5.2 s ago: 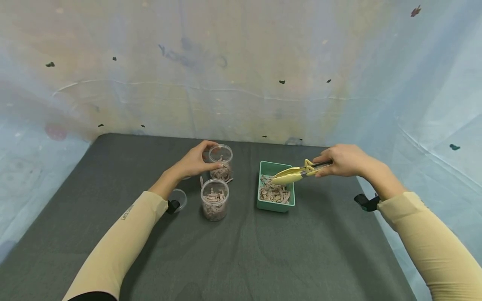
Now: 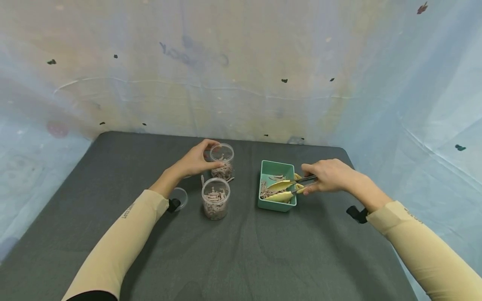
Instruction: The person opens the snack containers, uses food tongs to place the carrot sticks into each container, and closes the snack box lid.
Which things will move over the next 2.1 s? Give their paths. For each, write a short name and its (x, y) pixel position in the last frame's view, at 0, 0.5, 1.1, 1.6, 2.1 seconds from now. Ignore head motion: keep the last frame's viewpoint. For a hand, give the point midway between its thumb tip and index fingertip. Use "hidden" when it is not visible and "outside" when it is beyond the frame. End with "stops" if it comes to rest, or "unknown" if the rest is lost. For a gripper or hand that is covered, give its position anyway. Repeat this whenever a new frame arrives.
yellow-tipped food tongs: (294, 186) (294, 187) (298, 186) (300, 184) (302, 180)
bunch of brownish snack sticks: hidden (266, 192) (267, 192) (268, 189) (270, 182)
right hand: (303, 189) (306, 189) (311, 188) (316, 188) (319, 187)

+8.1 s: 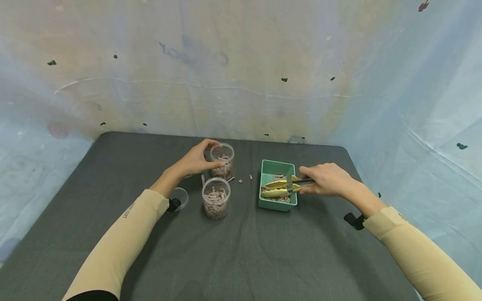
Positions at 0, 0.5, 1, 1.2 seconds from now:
yellow-tipped food tongs: (291, 186) (293, 185) (300, 175) (301, 173)
bunch of brownish snack sticks: hidden (270, 186) (272, 174) (274, 172)
right hand: (301, 189) (307, 189) (315, 182) (316, 181)

